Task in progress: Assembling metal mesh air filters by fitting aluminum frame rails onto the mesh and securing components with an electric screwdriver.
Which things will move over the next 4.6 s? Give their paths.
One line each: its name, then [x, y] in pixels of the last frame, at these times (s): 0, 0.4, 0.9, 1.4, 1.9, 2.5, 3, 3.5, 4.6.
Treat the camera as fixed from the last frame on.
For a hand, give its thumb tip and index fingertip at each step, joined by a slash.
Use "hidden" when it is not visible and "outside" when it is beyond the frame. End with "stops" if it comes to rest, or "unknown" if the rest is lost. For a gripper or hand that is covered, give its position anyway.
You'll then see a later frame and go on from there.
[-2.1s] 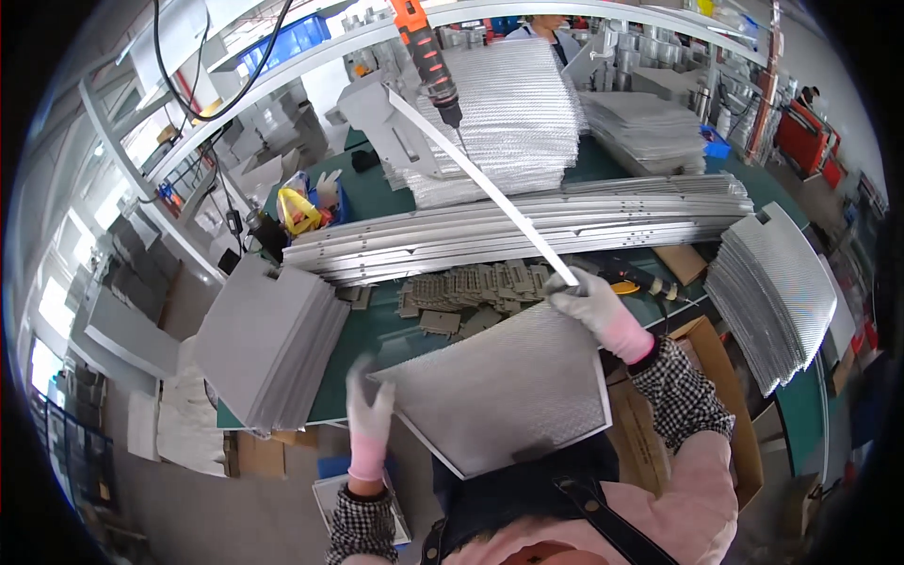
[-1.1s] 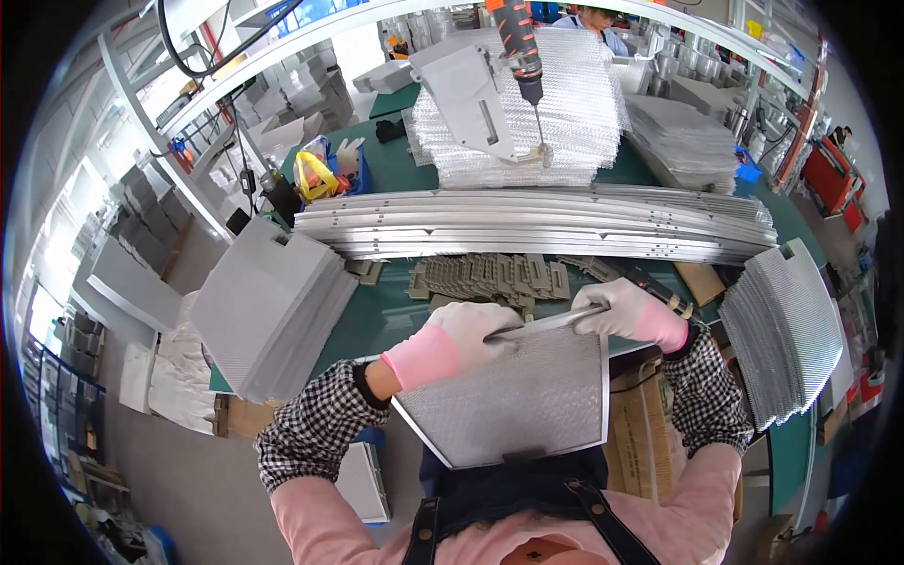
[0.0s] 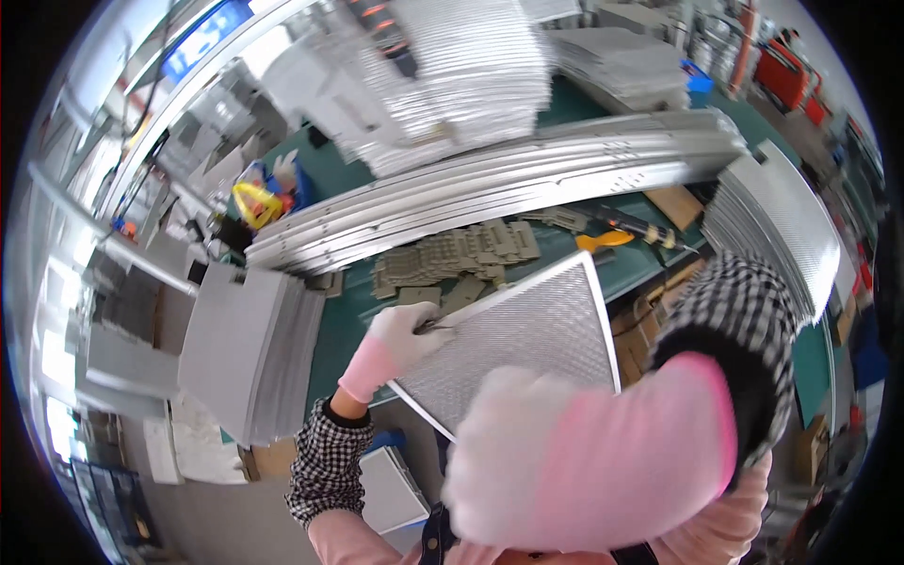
aluminum-framed mesh filter: [516, 343] [510, 374] [506, 381] [508, 387] [505, 394] [501, 382] [395, 359] [314, 327] [314, 332]
small metal hammer: hidden hidden hidden hidden hidden hidden [559, 287] [538, 273] [445, 212]
left hand: [456, 332]/[445, 321] [427, 346]/[416, 336] [432, 352]/[423, 330] [452, 359]/[418, 332] [433, 385]/[419, 355] [406, 362]/[402, 351] [305, 263]/[320, 258] [432, 244]/[404, 203] [436, 227]/[393, 221]
right hand: [524, 424]/[527, 388] [493, 316]/[497, 300] [476, 334]/[475, 319] [498, 343]/[466, 331] [496, 349]/[464, 346] [451, 363]/[430, 330] [477, 240]/[444, 211] [529, 280]/[519, 268] [495, 210]/[483, 210]

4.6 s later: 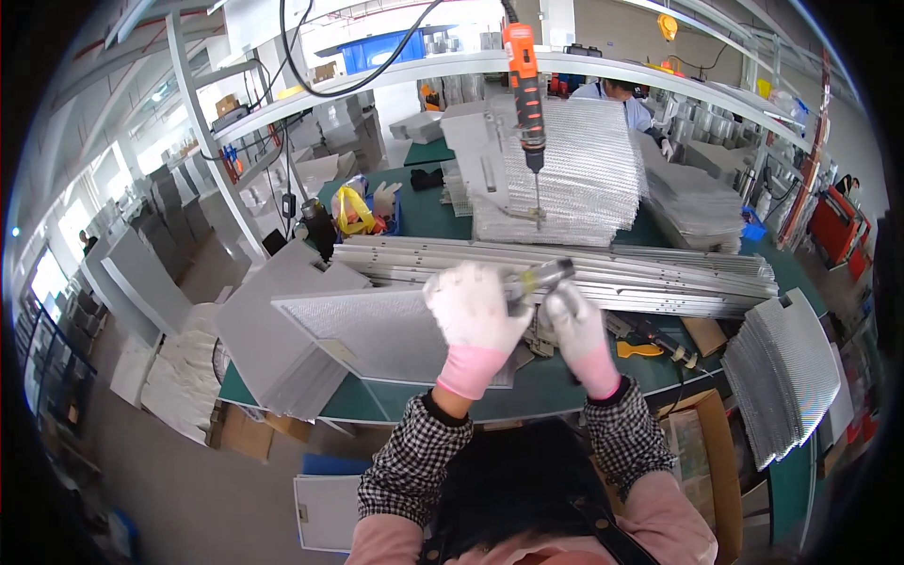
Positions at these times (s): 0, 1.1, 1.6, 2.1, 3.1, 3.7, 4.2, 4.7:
aluminum-framed mesh filter: [395, 335] [422, 323] [414, 320] [414, 316] [398, 320] [397, 426] [476, 375] [511, 433]
orange electric screwdriver with gray screw feeder: [528, 102] [552, 98] [529, 86] [395, 118] [388, 140] [574, 175] [518, 218] [432, 318]
small metal hammer: [544, 280] [603, 358] stops
left hand: [527, 290]/[498, 274] [542, 301]/[523, 286] [546, 287]/[533, 269] [545, 293]/[535, 271] [551, 299]/[536, 274] [265, 396]/[279, 380] [356, 352]/[362, 339] [493, 426]/[489, 399]
right hand: [580, 289]/[566, 289] [520, 80]/[527, 80] outside/[535, 7] [509, 86]/[490, 73] [502, 112]/[492, 98] [616, 104]/[576, 83] [573, 143]/[555, 132] [536, 166]/[513, 167]

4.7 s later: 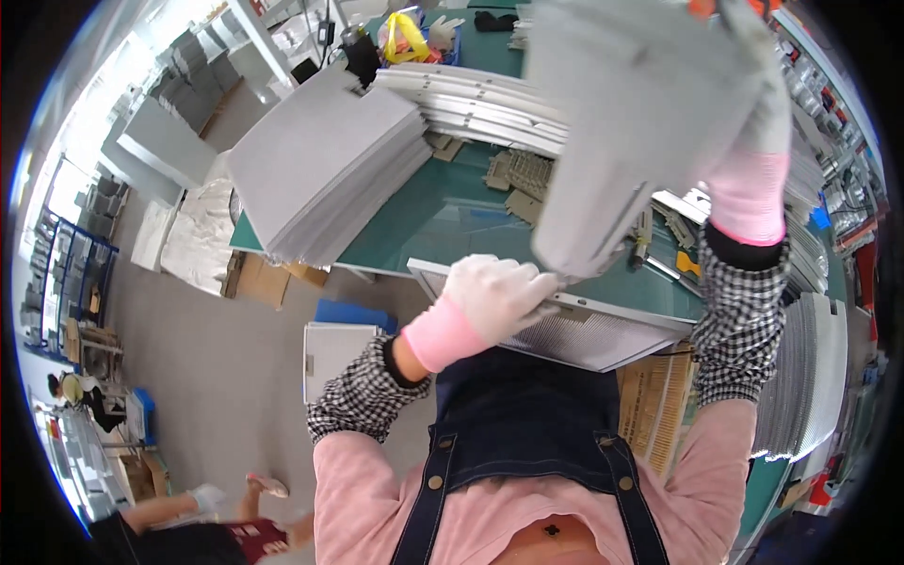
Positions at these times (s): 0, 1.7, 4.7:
aluminum-framed mesh filter: [565, 325] [346, 367] [346, 367]
orange electric screwdriver with gray screw feeder: [664, 92] [664, 96] outside
left hand: [546, 310]/[551, 276] [494, 276]/[485, 229] [248, 23]/[258, 0]
right hand: outside [644, 77]/[635, 68] [850, 298]/[854, 267]

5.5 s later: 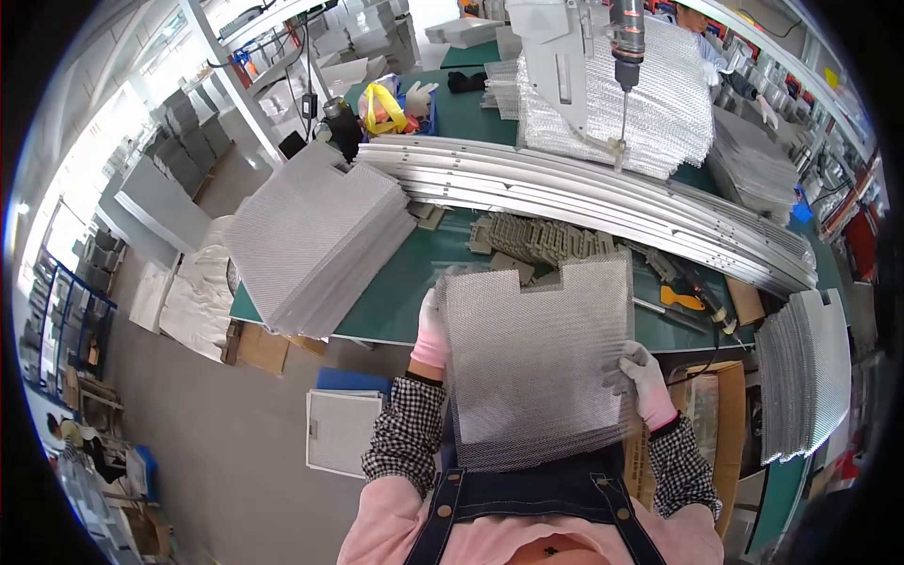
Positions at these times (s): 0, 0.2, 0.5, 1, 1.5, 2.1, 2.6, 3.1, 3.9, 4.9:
notched metal mesh sheets: [537, 367] [540, 368] [535, 371] [524, 362] [536, 327] [530, 340] [536, 353] [529, 324] [553, 383] [549, 378]
single notched metal mesh sheet: hidden hidden hidden [826, 342] [829, 352] [623, 326] [544, 343] hidden hidden hidden
left hand: [434, 284]/[463, 271] [435, 286]/[467, 266] [438, 290]/[460, 274] [431, 286]/[440, 268] [432, 255]/[444, 237] [436, 265]/[440, 247] [431, 263]/[458, 261] [418, 261]/[439, 247] [452, 349]/[454, 347] [462, 318]/[464, 315]
right hand: [623, 360]/[615, 347] [623, 365]/[618, 354] [617, 373]/[610, 360] [687, 354]/[688, 339] [814, 373]/[826, 355] [737, 341]/[740, 324] [633, 337]/[625, 322] [623, 336]/[636, 298] [655, 326]/[656, 322] [580, 274]/[581, 280]

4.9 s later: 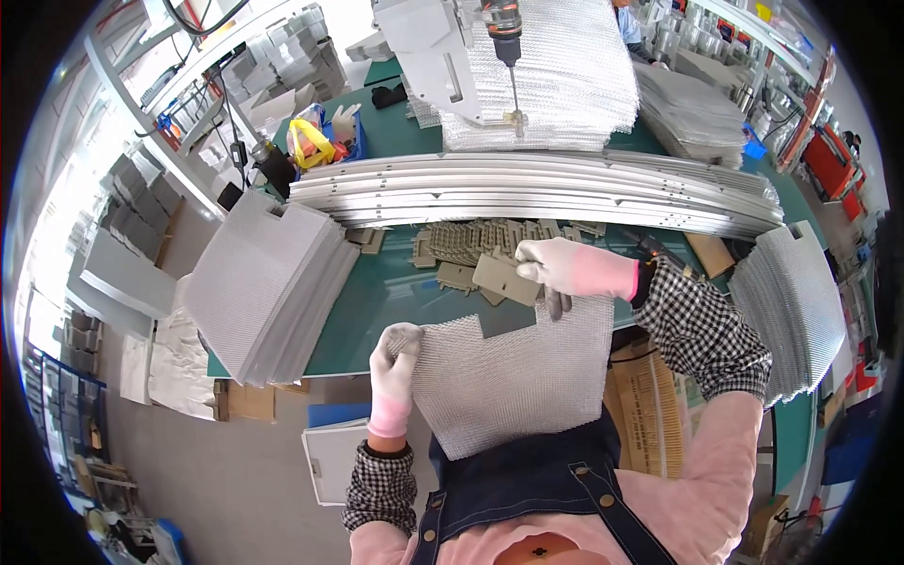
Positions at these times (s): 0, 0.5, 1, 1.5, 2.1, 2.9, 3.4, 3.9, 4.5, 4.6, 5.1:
notched metal mesh sheets: [516, 379] [514, 374] [515, 376] [519, 368] [516, 370] [516, 369] [512, 369] [512, 372] [518, 371] [516, 370] [517, 359]
olive plastic latch plate: [506, 280] [504, 286] [497, 294] [500, 292] [496, 289] [504, 303] [494, 290] [501, 303] [509, 298] [504, 295] [512, 289]
left hand: [415, 337]/[418, 333] [416, 331]/[418, 322] [485, 315]/[471, 291] [493, 316]/[469, 299] [483, 319]/[460, 306] [488, 328]/[470, 310] [465, 301]/[468, 274] [485, 301]/[482, 283] [486, 314]/[481, 285] [480, 311]/[469, 286] [430, 281]/[432, 276]
right hand: [523, 269]/[527, 274] [517, 272]/[520, 280] [515, 287]/[516, 288] [515, 281]/[514, 283] [512, 279]/[513, 281] [518, 289]/[514, 287] [530, 292]/[504, 265] [532, 302]/[531, 290] [539, 296]/[543, 285] [531, 291]/[527, 276] [533, 258]/[512, 242]

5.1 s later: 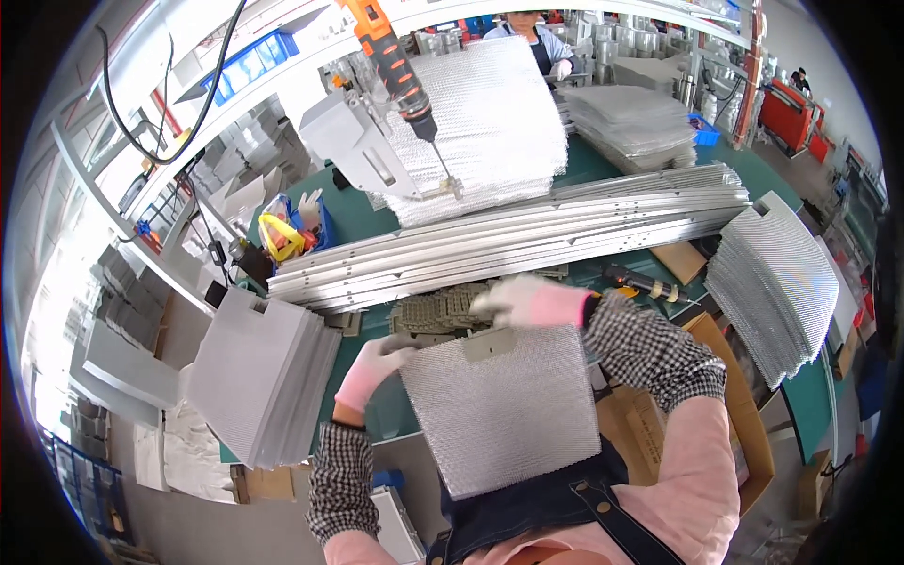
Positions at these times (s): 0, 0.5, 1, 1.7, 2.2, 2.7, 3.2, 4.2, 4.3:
notched metal mesh sheets: [506, 410] [509, 402] [505, 418] [489, 434] [495, 433] [491, 432] [492, 429] [499, 425] [500, 428]
olive plastic latch plate: [489, 346] [496, 339] [510, 356] [493, 378] [503, 384] [490, 390] [484, 386] [473, 388] [468, 392]
long aluminum frame rail: hidden hidden [419, 350] [408, 390] [436, 392] [458, 388] [461, 380] [476, 376] [475, 375]
left hand: [408, 353]/[412, 347] [403, 360]/[409, 353] [417, 380]/[426, 372] [409, 406]/[415, 399] [413, 417]/[401, 396] [406, 436]/[393, 422] [394, 429]/[380, 413] [423, 411]/[408, 408] [413, 416]/[400, 412]
right hand: [501, 314]/[479, 302] [591, 210]/[586, 202] [484, 335]/[483, 314] [441, 389]/[439, 375] [470, 386]/[473, 375] [524, 367]/[514, 353] [546, 346]/[547, 337] [555, 352]/[559, 334] [548, 354]/[554, 338]

